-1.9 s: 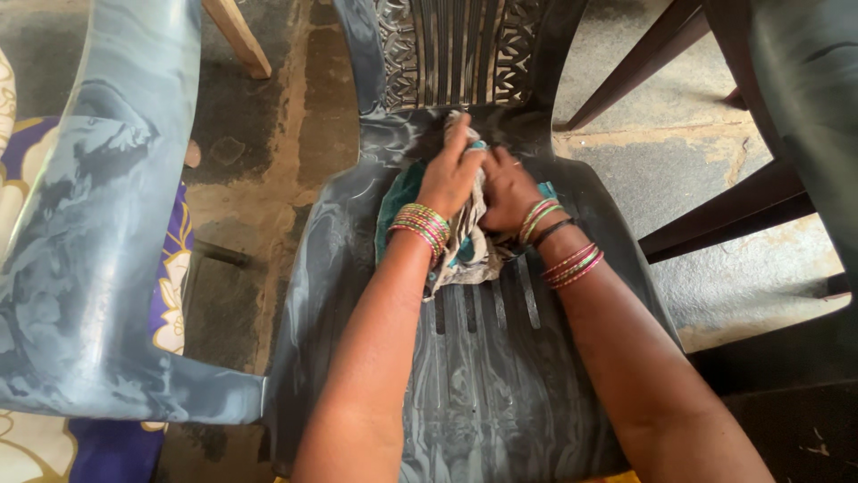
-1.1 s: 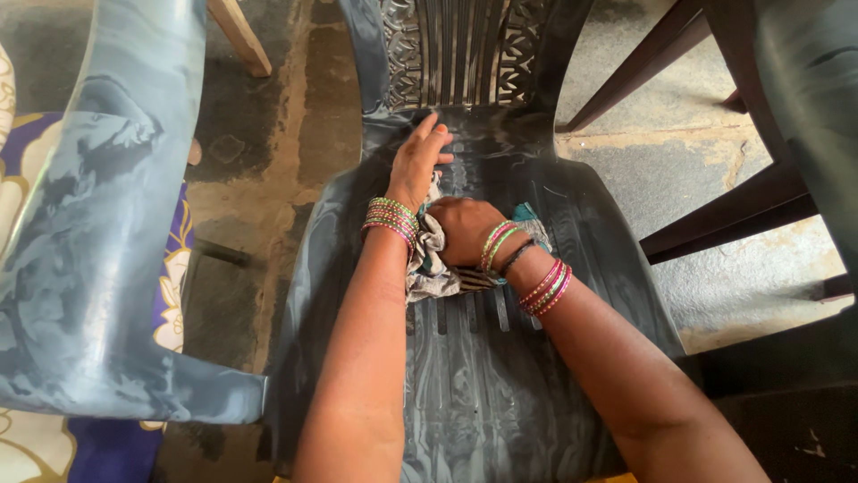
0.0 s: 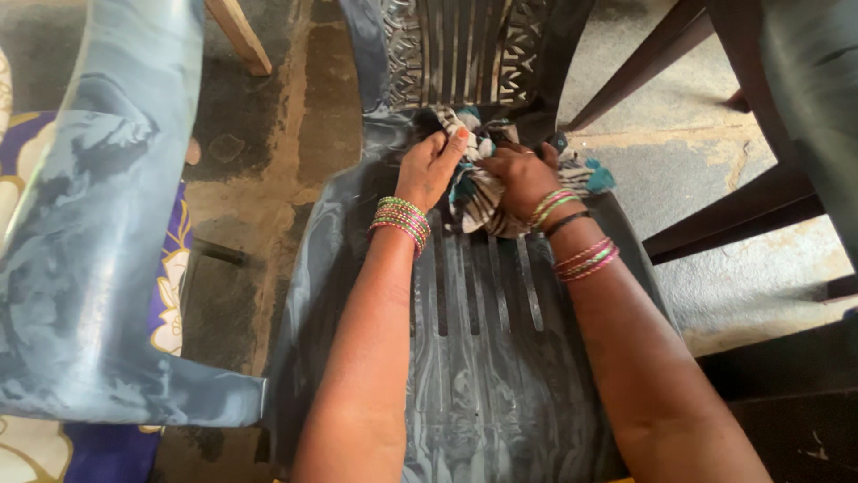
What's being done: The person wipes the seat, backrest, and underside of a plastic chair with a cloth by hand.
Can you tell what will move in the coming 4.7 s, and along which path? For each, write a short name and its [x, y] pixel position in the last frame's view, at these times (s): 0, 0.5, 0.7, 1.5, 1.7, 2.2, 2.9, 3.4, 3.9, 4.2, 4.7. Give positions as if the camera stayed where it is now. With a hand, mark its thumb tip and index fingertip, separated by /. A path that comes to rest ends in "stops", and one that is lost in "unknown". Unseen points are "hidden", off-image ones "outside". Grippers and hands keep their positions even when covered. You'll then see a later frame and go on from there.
striped and teal cloth: [493, 174] [579, 153] [585, 134] [601, 163] [594, 120] [568, 141] [526, 138] [526, 181] [531, 178] [531, 173] [534, 203]
left hand: [464, 132]/[449, 158] [470, 138]/[453, 131] [473, 143]/[456, 134] [483, 157]/[460, 135] [485, 163]/[463, 137] [484, 166]/[463, 138] [483, 168]/[463, 138] [472, 152]/[456, 137] [452, 154]/[447, 142] [447, 147]/[443, 137] [445, 148]/[439, 142]
right hand: [511, 186]/[483, 167] [627, 141]/[636, 133] [639, 99]/[642, 84] [610, 152]/[616, 147] [607, 134]/[611, 116] [567, 152]/[575, 149] [554, 156]/[548, 133] [440, 242]/[426, 226] [475, 199]/[458, 183] [478, 197]/[470, 178] [471, 229]/[452, 207]

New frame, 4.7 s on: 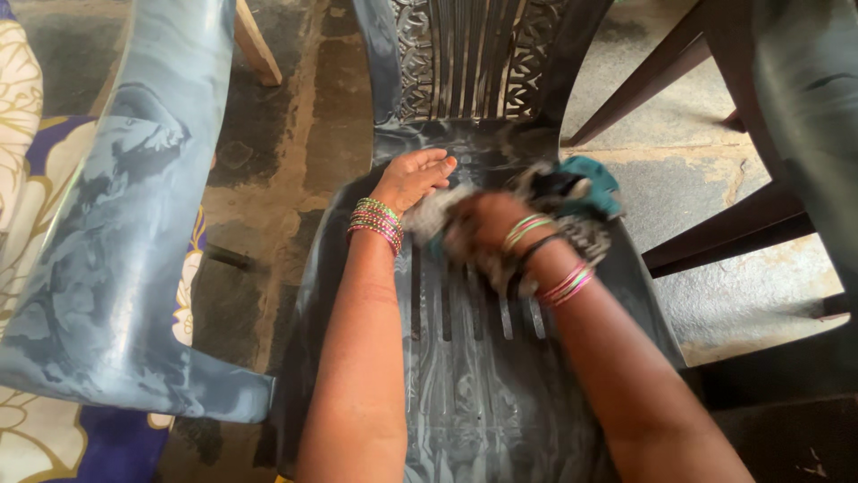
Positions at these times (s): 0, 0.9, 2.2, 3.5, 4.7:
striped and teal cloth: [536, 217] [547, 194] [550, 236] [489, 213] [503, 220]
left hand: [451, 162]/[444, 156] [461, 161]/[448, 150] [556, 246]/[541, 185] [449, 193]/[440, 150] [464, 216]/[471, 157]
right hand: [474, 242]/[456, 219] [506, 191]/[501, 162] [563, 181]/[565, 148] [552, 180]/[567, 149] [552, 184]/[568, 145]

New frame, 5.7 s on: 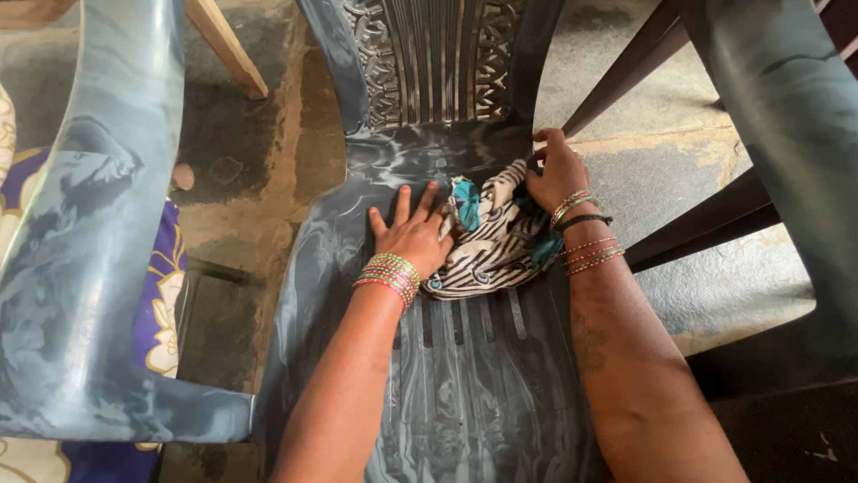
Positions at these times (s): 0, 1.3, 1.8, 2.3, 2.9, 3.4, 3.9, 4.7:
striped and teal cloth: [487, 239] [456, 276] [436, 372] [510, 263] [476, 234] [410, 331] [484, 216] [459, 211]
left hand: [449, 240]/[446, 203] [441, 245]/[420, 184] [397, 200]/[386, 184] [378, 196]/[367, 185] [357, 192]/[347, 187] [349, 190]/[340, 184] [355, 185]/[342, 180] [344, 180]/[328, 169]
right hand: [526, 171]/[540, 136] [443, 240]/[446, 181] [430, 358]/[383, 327] [538, 271]/[536, 181] [497, 241]/[481, 210] [411, 329]/[392, 304] [513, 215]/[518, 207] [498, 205]/[494, 191]

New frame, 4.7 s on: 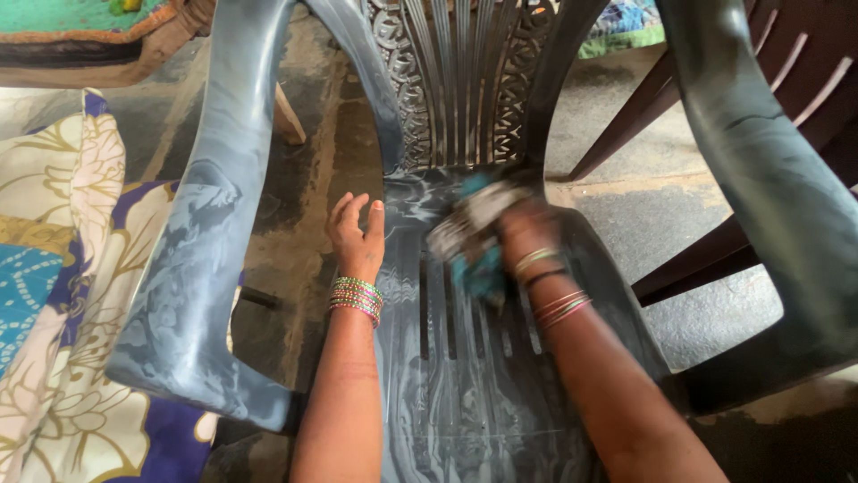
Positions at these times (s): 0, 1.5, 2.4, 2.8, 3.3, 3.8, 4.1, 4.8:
striped and teal cloth: [476, 235] [419, 209] [488, 233] [436, 208] [540, 324] [510, 382] [456, 281] [460, 227]
left hand: [379, 206]/[366, 197] [431, 227]/[424, 221] [482, 293]/[502, 259] [429, 240]/[436, 233] [517, 351]/[547, 346] [540, 398]/[545, 373] [459, 278]/[467, 262] [487, 267]/[494, 239]
right hand: [510, 230]/[507, 218] [537, 220]/[541, 194] [540, 216]/[539, 200] [541, 221]/[540, 206] [539, 218]/[537, 204] stops

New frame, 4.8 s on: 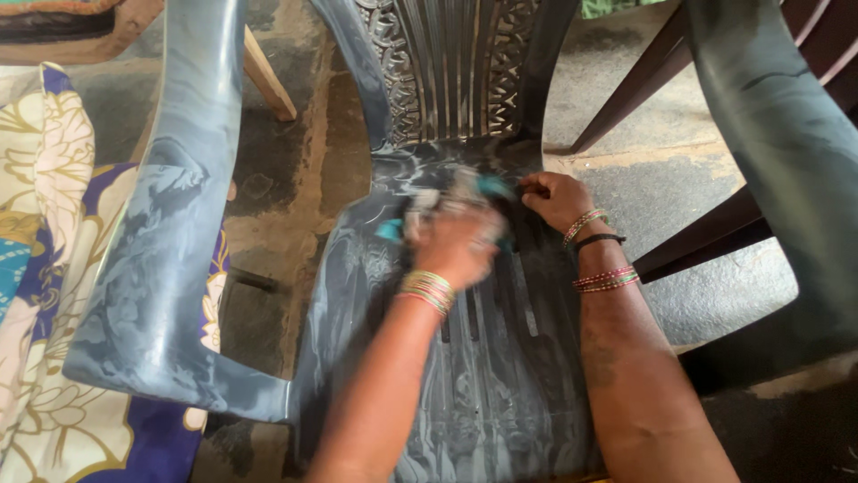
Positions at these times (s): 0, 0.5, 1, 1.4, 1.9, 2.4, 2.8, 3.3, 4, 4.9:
striped and teal cloth: [449, 208] [516, 246] [409, 186] [465, 187] [464, 221] [435, 214] [516, 171] [436, 255] [525, 375] [771, 253]
grey marbled plastic armchair: [466, 279] [466, 279] [466, 279] [466, 279] [466, 279] [466, 279] [466, 279] [466, 279] [466, 279] [448, 259]
left hand: [478, 249]/[485, 219] [551, 301]/[574, 275] [445, 234]/[456, 207] [479, 223]/[482, 216] [469, 213]/[480, 193] [419, 192]/[419, 184] [411, 186]/[405, 183] [419, 205]/[403, 194] [419, 199]/[399, 182] [234, 112]/[191, 98]
right hand: [526, 199]/[524, 183] [525, 191]/[526, 177] [522, 197]/[523, 184] [523, 200]/[525, 187] [470, 238]/[477, 180] [412, 273]/[410, 229] [532, 184]/[535, 169] [447, 277]/[435, 253] [606, 354]/[567, 330] [838, 217]/[816, 198]

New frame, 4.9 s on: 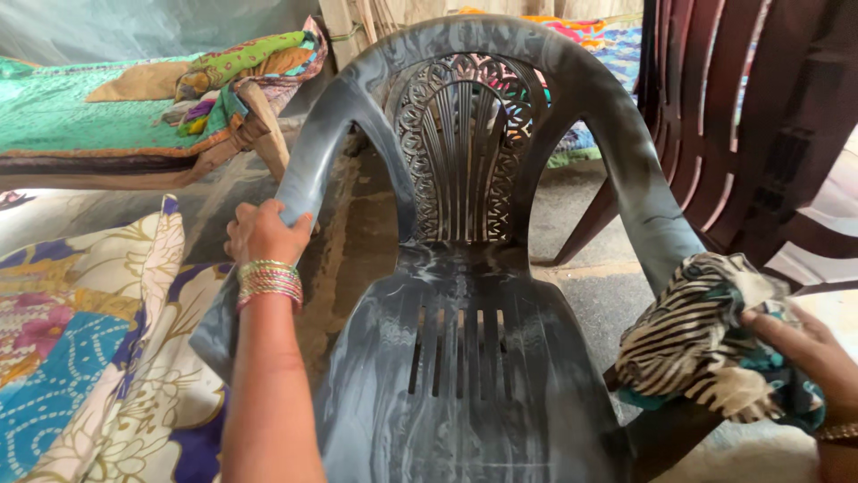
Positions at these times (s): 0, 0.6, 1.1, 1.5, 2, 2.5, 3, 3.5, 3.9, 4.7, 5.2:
striped and teal cloth: [711, 342] [707, 424] [637, 223] [693, 281] [689, 296] [648, 345] [442, 379] [791, 380] [534, 293] [463, 338] [504, 260]
grey marbled plastic armchair: [460, 335] [449, 343] [455, 338] [445, 327] [451, 337] [451, 286] [466, 274] [447, 258] [426, 238] [417, 235] [398, 211]
left hand: [307, 218]/[277, 208] [256, 308]/[184, 294] [252, 292]/[185, 283] [282, 221]/[220, 187] [454, 405]/[451, 369] [357, 449]/[336, 395] [313, 299]/[297, 306] [434, 336]/[405, 280] [411, 326]/[377, 271] [354, 230]/[317, 234] [347, 225]/[308, 219]
right hand: [751, 318]/[740, 301] [748, 420]/[746, 407] [655, 207]/[679, 153] [726, 264]/[727, 234] [726, 274]/[728, 247] [674, 328]/[670, 304] [569, 412]/[570, 378] [563, 357]/[566, 331] [504, 291]/[501, 269] [459, 346]/[459, 324] [471, 265]/[485, 235]

